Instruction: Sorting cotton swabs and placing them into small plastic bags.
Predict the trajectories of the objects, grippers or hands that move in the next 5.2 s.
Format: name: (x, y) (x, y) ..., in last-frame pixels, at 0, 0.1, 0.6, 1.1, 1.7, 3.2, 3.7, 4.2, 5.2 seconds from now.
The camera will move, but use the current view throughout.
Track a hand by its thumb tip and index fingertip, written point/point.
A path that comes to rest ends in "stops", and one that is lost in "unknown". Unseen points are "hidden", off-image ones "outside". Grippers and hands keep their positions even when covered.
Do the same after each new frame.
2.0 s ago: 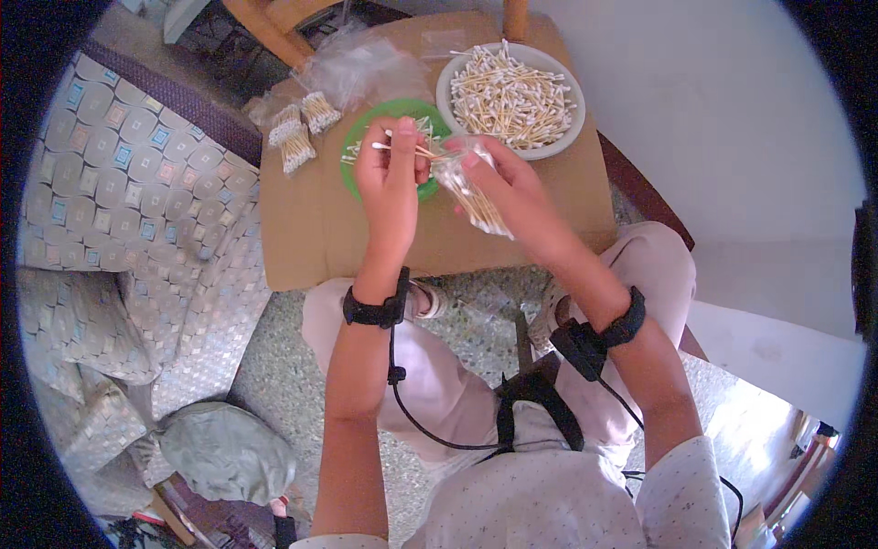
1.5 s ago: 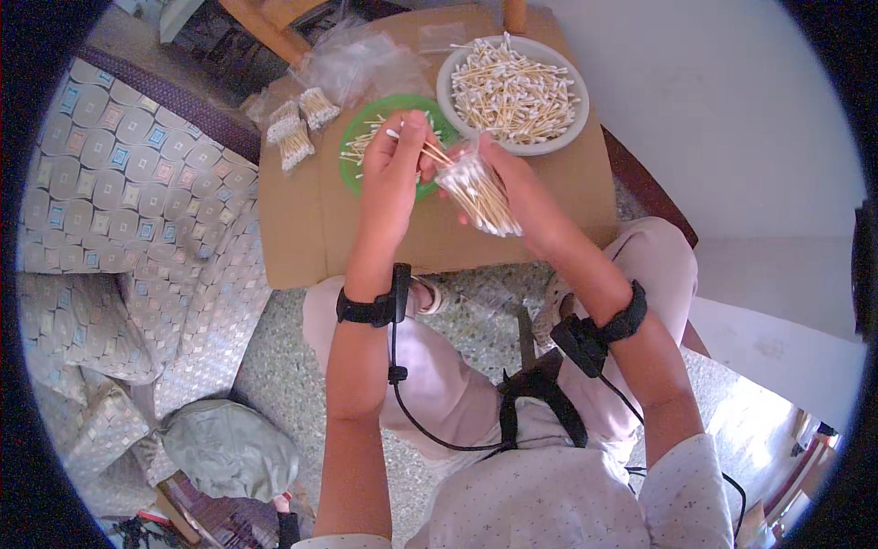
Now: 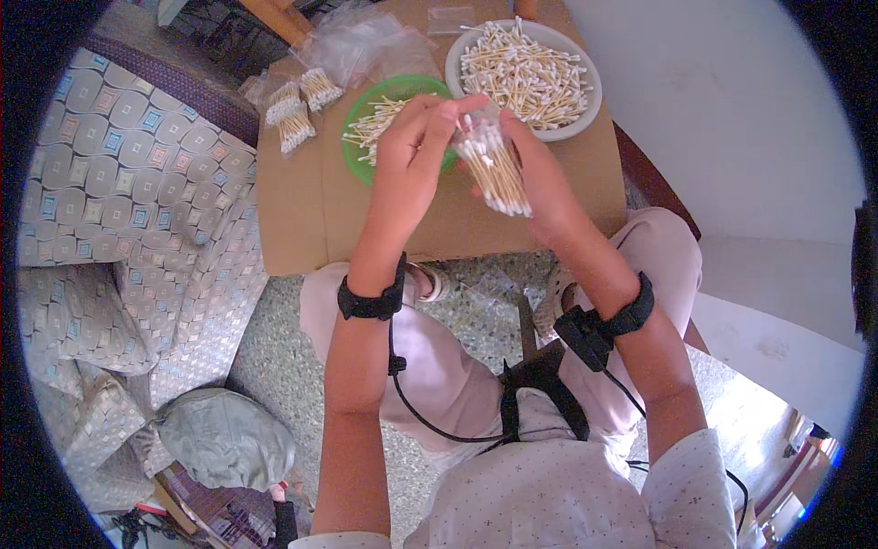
small clear plastic bag of cotton swabs: (492, 165) (495, 166) (500, 162) (443, 121) (469, 115) (479, 116) (479, 115) (467, 119) (436, 123)
left hand: (451, 110)/(474, 113) (460, 117)/(483, 118) (483, 138)/(472, 131) (401, 91)/(397, 94) (408, 94)/(413, 92) (372, 93)/(372, 89) (374, 93)/(378, 93) (392, 94)/(390, 94) (410, 105)/(396, 89)
right hand: (506, 115)/(468, 132) (507, 114)/(466, 128) (531, 100)/(477, 101) (442, 169)/(447, 130) (481, 130)/(470, 111) (505, 115)/(487, 99) (516, 107)/(486, 106) (505, 108)/(473, 109) (530, 107)/(506, 96)

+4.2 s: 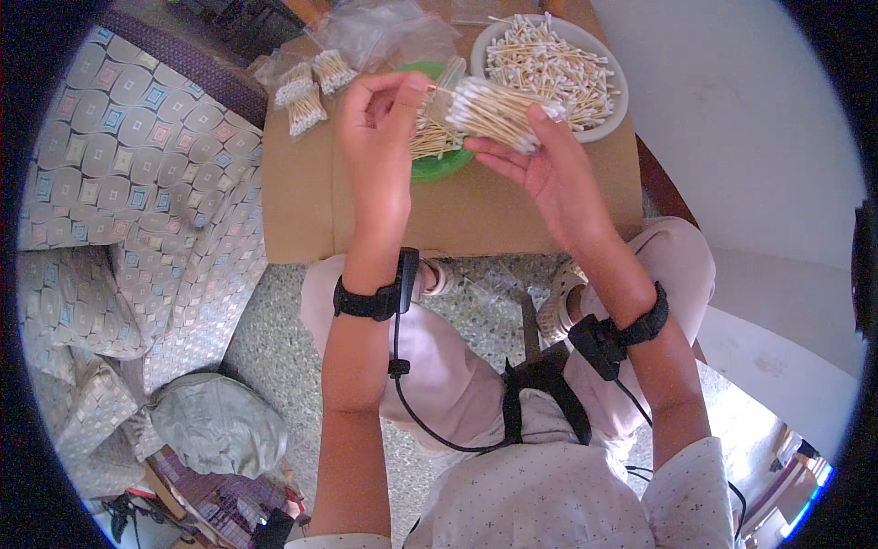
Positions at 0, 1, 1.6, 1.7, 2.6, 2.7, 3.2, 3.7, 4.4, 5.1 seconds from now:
small clear plastic bag of cotton swabs: (494, 113) (463, 115) (443, 109) (443, 112) (452, 113) (462, 116) (476, 138) (474, 142) (460, 137) (461, 132)
single wooden cotton swab: hidden hidden hidden hidden (539, 53) (542, 52) (490, 100) (492, 93) (473, 84) (495, 110)
left hand: (418, 81)/(415, 80) (438, 93)/(422, 75) (463, 117)/(453, 83) (458, 115)/(448, 79) (495, 127)/(447, 72) (509, 131)/(458, 66) (491, 119)/(482, 97) (483, 114)/(479, 104) (458, 102)/(450, 92) (475, 165)/(466, 98)
right hand: (536, 105)/(500, 103) (559, 106)/(532, 93) (542, 114)/(540, 66) (542, 108)/(536, 61) (561, 58)/(563, 58) (562, 60)/(564, 57) (503, 88)/(503, 82) (496, 80)/(483, 58) (497, 82)/(486, 73) (511, 77)/(510, 65)

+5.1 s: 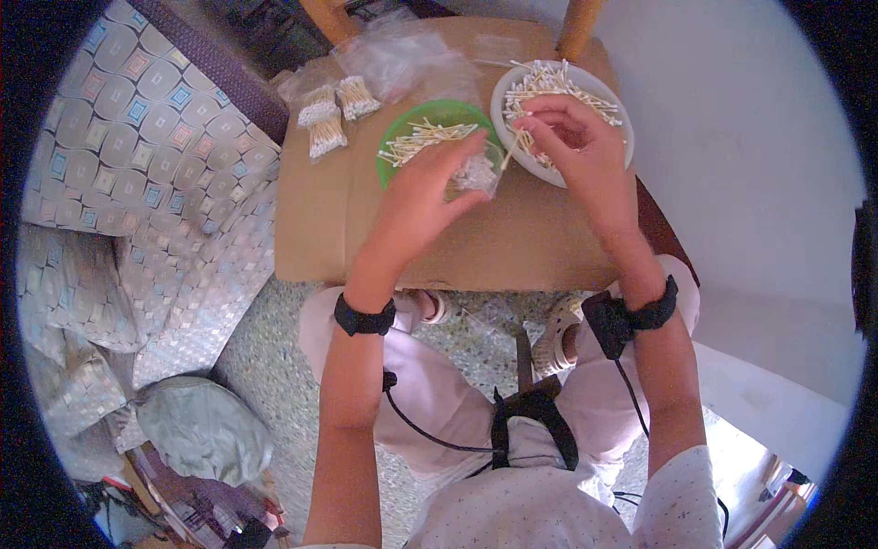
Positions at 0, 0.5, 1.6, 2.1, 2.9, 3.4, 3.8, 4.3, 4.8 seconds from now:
small clear plastic bag of cotton swabs: (475, 172) (475, 167) (453, 149) (453, 156) (477, 147) (484, 160) (482, 161) (485, 161) (476, 154)
single wooden cotton swab: (509, 154) (489, 145) hidden hidden hidden hidden hidden hidden hidden
left hand: (486, 204)/(482, 140) (485, 194)/(473, 132) (467, 168)/(444, 122) (472, 171)/(447, 138) (457, 148)/(455, 141) (464, 156)/(464, 146) (464, 156)/(462, 147) (467, 156)/(466, 145) (455, 147)/(453, 141)
right hand: (527, 124)/(527, 111) (503, 136)/(503, 127) (476, 174)/(464, 133) (473, 173)/(475, 138) (503, 142)/(497, 118) (490, 152)/(488, 139) (488, 157)/(492, 139) (491, 154)/(497, 140) (494, 149)/(498, 134)

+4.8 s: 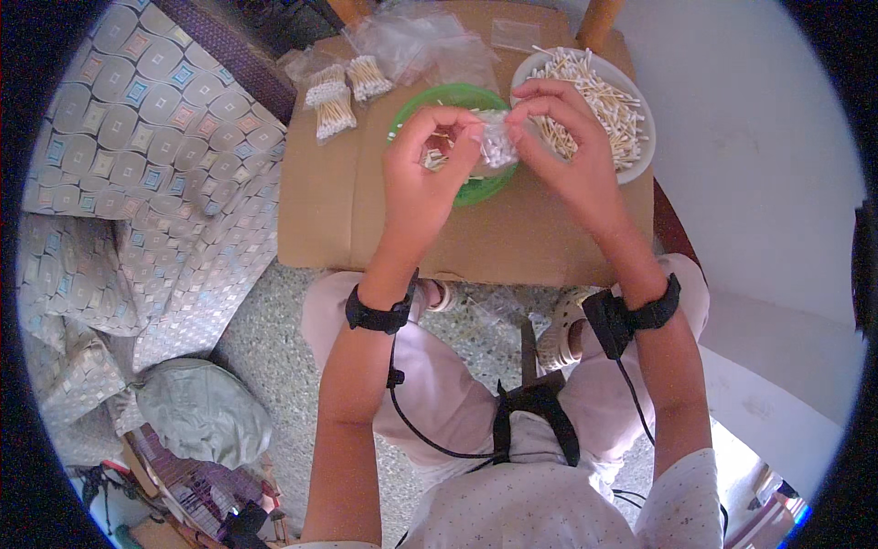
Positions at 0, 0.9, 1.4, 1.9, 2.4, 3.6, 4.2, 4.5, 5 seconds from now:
small clear plastic bag of cotton swabs: (495, 141) (495, 151) (496, 154) (502, 146) (496, 142) (501, 144) (500, 147) (497, 159) (506, 153)
left hand: (473, 133)/(472, 126) (477, 139)/(474, 124) (486, 150)/(486, 135) (486, 139)/(478, 131) (478, 137)/(469, 128) (478, 140)/(472, 131) (479, 140)/(475, 121) (487, 147)/(485, 128) (493, 143)/(487, 130)

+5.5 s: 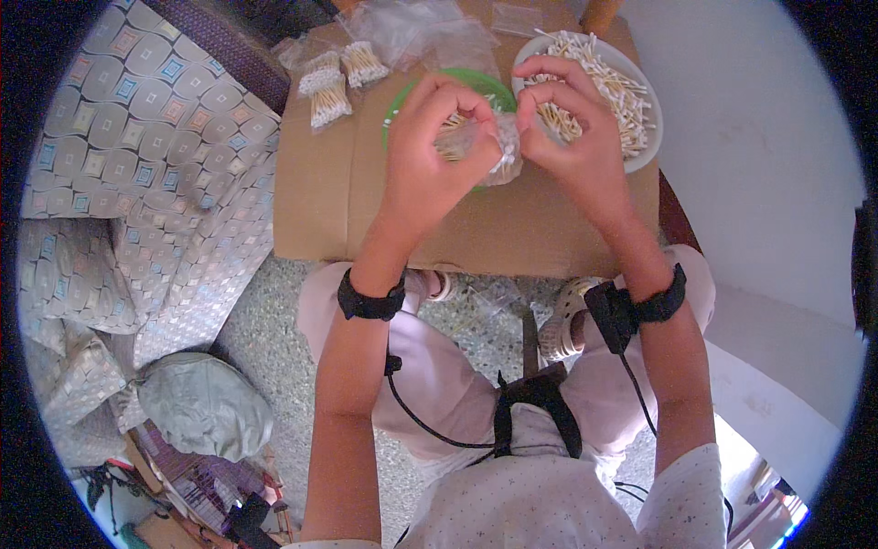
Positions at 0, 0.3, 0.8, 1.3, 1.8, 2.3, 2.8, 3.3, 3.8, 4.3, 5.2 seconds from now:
small clear plastic bag of cotton swabs: (502, 148) (506, 136) (503, 129) (501, 124) (494, 119) (485, 121) (481, 120) (487, 144) (494, 150) (495, 155) (503, 151)
left hand: (488, 133)/(479, 122) (484, 129)/(479, 115) (473, 125)/(469, 112) (462, 123)/(455, 106) (447, 119)/(439, 108) (449, 124)/(443, 114) (449, 119)/(443, 113) (466, 133)/(458, 126) (474, 137)/(466, 129) (479, 138)/(471, 131) (489, 138)/(486, 124)
right hand: (517, 128)/(523, 114) (526, 118)/(534, 105) (533, 112)/(539, 99) (535, 115)/(544, 102) (538, 113)/(548, 101) (528, 126)/(530, 80) (506, 133)/(499, 95) (502, 147)/(501, 109) (500, 146)/(502, 125) (504, 148)/(508, 131) (511, 142)/(515, 123)

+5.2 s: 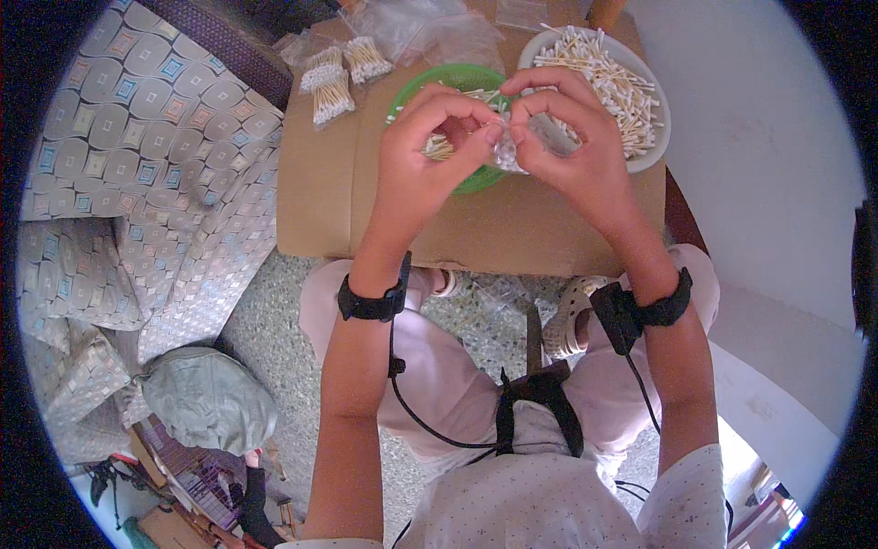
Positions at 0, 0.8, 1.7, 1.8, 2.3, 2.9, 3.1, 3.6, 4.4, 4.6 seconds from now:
small clear plastic bag of cotton swabs: (508, 148) (510, 146) (509, 150) (506, 143) (506, 145) (506, 147) (507, 145) (508, 137) stops
left hand: (494, 135)/(491, 121) (497, 138)/(492, 126) (496, 137)/(492, 130) (494, 133)/(489, 131) (494, 132)/(485, 124) (495, 135)/(492, 122) (497, 135)/(494, 123) (495, 130)/(495, 116) (482, 112)/(478, 112) (487, 112)/(483, 119)
right hand: (516, 139)/(520, 120) (516, 140)/(518, 120) (518, 138)/(522, 121) (515, 136)/(520, 118) (517, 137)/(522, 118) (517, 138)/(519, 120) (518, 137)/(520, 118) (517, 131)/(523, 113) (515, 121)/(520, 106) (511, 126)/(519, 113)

